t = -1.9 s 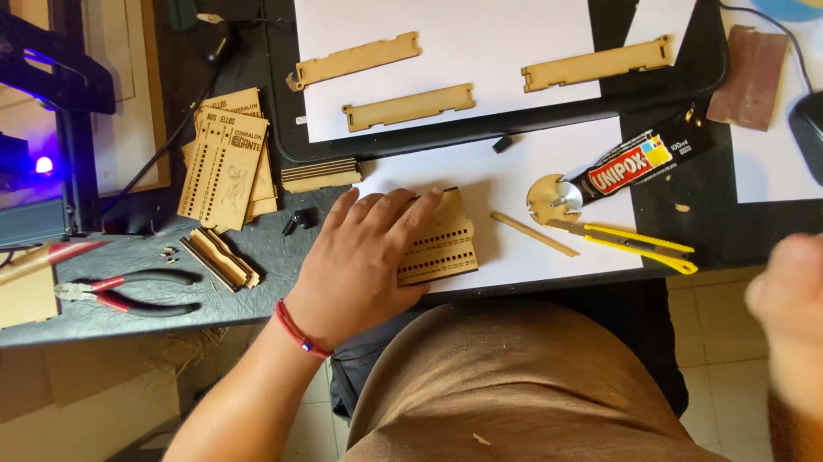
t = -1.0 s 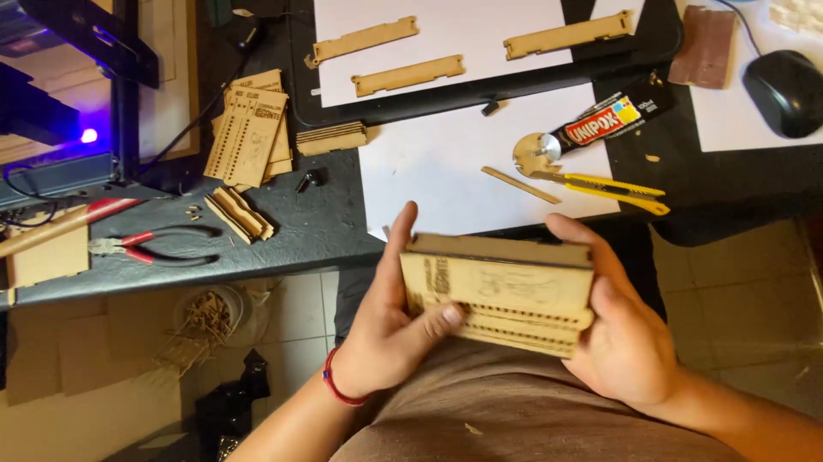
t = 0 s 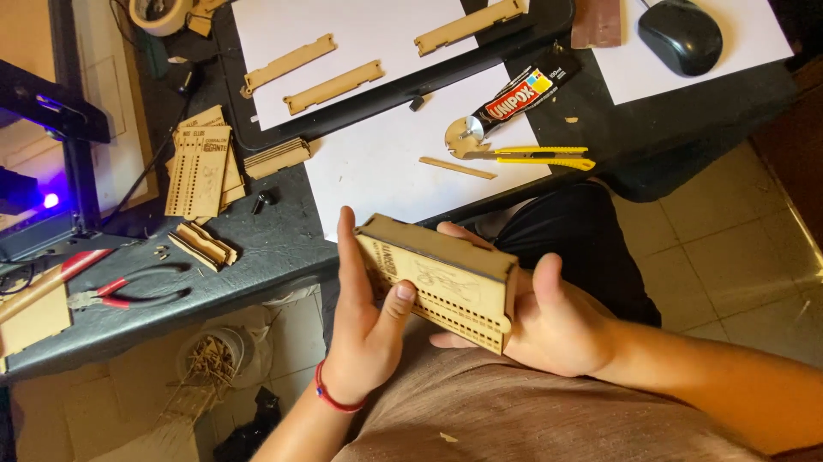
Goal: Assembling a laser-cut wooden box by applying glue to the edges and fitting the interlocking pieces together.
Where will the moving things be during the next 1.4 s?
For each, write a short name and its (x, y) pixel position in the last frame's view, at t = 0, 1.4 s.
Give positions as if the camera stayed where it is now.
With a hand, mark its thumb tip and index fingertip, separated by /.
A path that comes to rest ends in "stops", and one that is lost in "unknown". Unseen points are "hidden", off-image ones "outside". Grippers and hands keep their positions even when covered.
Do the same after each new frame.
assembled engraved wooden box: (437, 282) (459, 319)
left hand: (407, 286)/(348, 216) (466, 372)/(452, 257)
right hand: (552, 260)/(440, 233) (445, 389)/(449, 280)

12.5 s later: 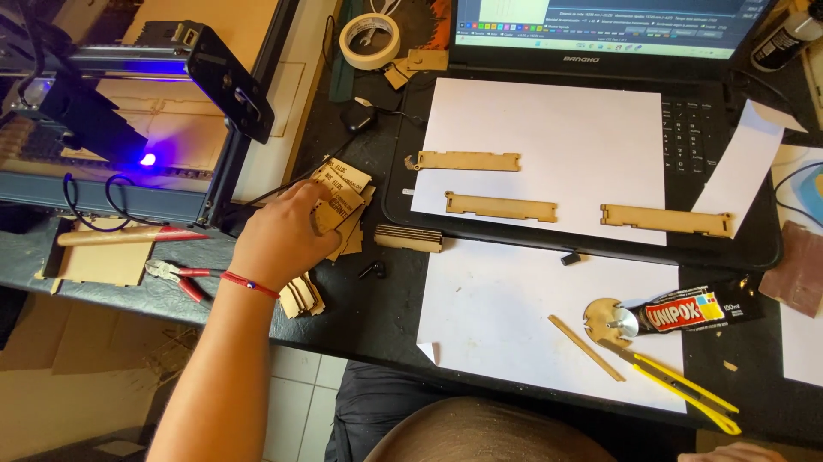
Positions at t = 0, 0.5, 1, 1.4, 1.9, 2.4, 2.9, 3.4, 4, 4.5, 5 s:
plain tabbed wooden panel: hidden hidden hidden (343, 217) (439, 304) (518, 425) outside outside (487, 391) (528, 337) (494, 343)
engraved perforated wooden panel: (327, 205) (317, 198) (308, 209) (309, 205) (307, 218) stops
left hand: (330, 234)/(323, 198) (323, 232)/(331, 232) (326, 257)/(318, 252) (307, 234)/(305, 245) (346, 331)/(358, 353) (433, 409)/(451, 385) outside outside (464, 440)/(472, 429) outside (467, 388)/(471, 379)

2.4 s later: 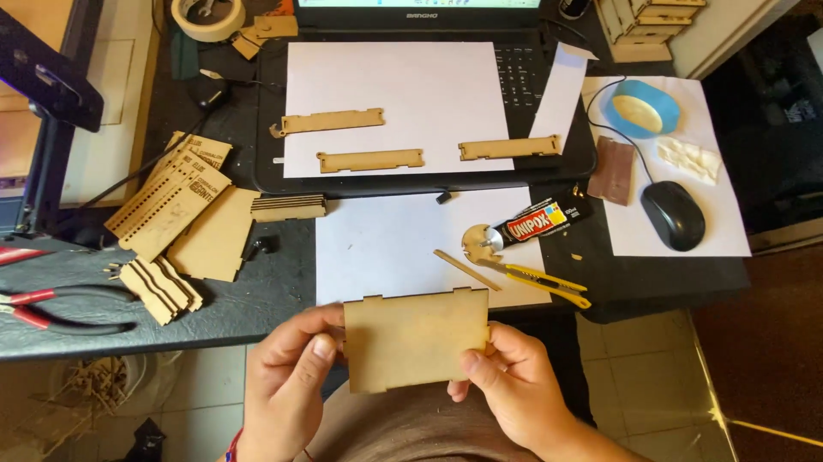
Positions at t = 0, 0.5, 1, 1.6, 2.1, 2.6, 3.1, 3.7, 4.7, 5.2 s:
plain tabbed wooden panel: (415, 340) (436, 442) (440, 408) (389, 319) (413, 260) (381, 274) stops
yellow utility knife: (544, 284) (544, 284) (544, 284) (544, 284) (544, 284) (544, 284) (544, 284) (544, 284) (529, 274) (580, 272)
left hand: (332, 346)/(347, 322) (357, 449)/(365, 427) (378, 423)/(366, 452) (376, 373)/(382, 363) (438, 435)/(441, 427) (365, 323)/(367, 313) (396, 286)/(402, 271) (420, 269)/(428, 256) (410, 316)/(416, 297) (418, 308)/(424, 291)
right hand: (465, 360)/(455, 356) outside/(472, 447) (509, 385)/(482, 339) (475, 401)/(433, 372) (455, 296)/(435, 283) (423, 222)/(409, 225) (541, 242)/(527, 219) (521, 255)/(534, 208) (528, 283)/(528, 265) (578, 281)/(579, 263)

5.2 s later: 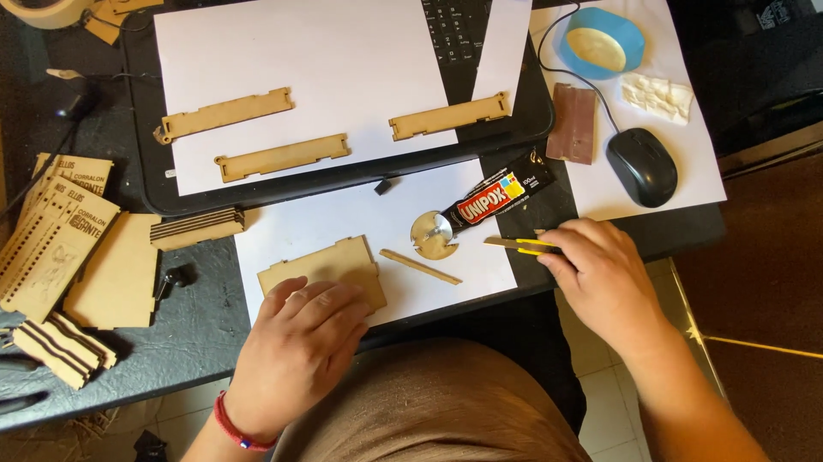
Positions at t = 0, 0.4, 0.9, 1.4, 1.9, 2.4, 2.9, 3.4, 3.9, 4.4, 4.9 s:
yellow utility knife: (543, 248) (582, 232) (614, 240) (611, 212) (503, 46) (516, 79) (528, 81) stops
thin wooden stick: (420, 267) (420, 267) (420, 267) (420, 267) (420, 267) (420, 267) (420, 267) (418, 266) (459, 271) (467, 258) (462, 259)
left hand: (364, 325)/(368, 305) (352, 320)/(354, 305) (347, 321)/(350, 311) (347, 322)/(348, 311) (344, 324)/(344, 310) (344, 323)/(344, 305) (345, 321)/(344, 304) (345, 319)/(345, 305) (345, 320)/(344, 305) (346, 320)/(344, 304) (356, 321)/(358, 300)
right hand: (541, 258)/(541, 237) (589, 242)/(599, 233) (617, 250)/(597, 223) (607, 228)/(590, 182) (522, 58)/(494, 37) (522, 78)/(516, 59) (475, 190)/(460, 163) (437, 284)/(443, 283) (493, 289)/(488, 292) (488, 274)/(486, 273) (488, 276)/(484, 275)

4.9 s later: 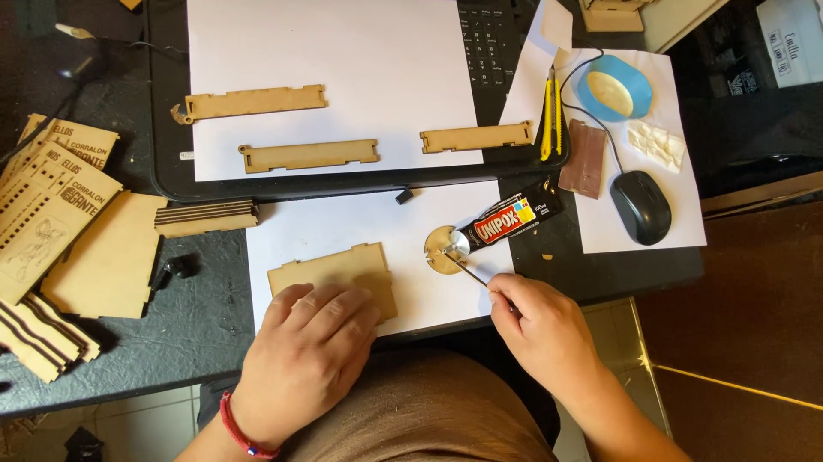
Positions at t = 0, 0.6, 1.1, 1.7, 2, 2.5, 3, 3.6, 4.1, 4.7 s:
plain tabbed wooden panel: (332, 290) (332, 290) (332, 290) (332, 290) (332, 290) (333, 295) (332, 290) (331, 292) (321, 303) (316, 297)
thin wooden stick: (476, 277) (476, 272) (470, 270) (462, 275) (483, 261) (511, 250) (543, 217) (562, 242) (568, 241) (582, 241)
left hand: (375, 332)/(379, 310) (442, 334)/(444, 272) (441, 333)/(446, 270) (438, 332)/(447, 275) (429, 324)/(444, 281) (332, 336)/(338, 280) (331, 336)/(330, 264) (328, 338)/(316, 254) (302, 340)/(299, 273) (306, 335)/(296, 278)
right hand: (499, 296)/(495, 295) (498, 290)/(493, 287) (482, 290)/(468, 264) (483, 288)/(470, 279) (503, 275)/(487, 277) (529, 253)/(515, 272) (561, 235)/(549, 244) (578, 254)/(592, 237) (597, 264)/(569, 233) (610, 244)/(609, 244)

